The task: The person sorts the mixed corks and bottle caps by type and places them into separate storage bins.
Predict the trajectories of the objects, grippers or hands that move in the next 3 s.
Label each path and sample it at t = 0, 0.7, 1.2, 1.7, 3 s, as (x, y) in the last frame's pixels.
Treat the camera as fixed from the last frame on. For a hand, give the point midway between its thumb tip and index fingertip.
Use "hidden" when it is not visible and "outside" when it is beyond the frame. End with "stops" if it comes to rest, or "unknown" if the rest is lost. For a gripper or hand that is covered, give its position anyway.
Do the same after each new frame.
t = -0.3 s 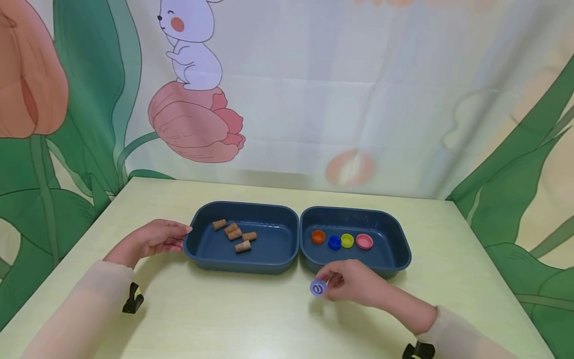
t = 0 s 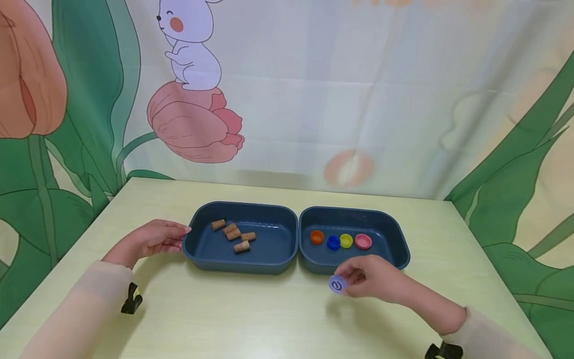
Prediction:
translucent purple bottle cap: (337, 284) (364, 246) (347, 232) (333, 225) (321, 248)
right hand: (326, 275) (349, 241) (335, 227) (323, 221) (312, 239)

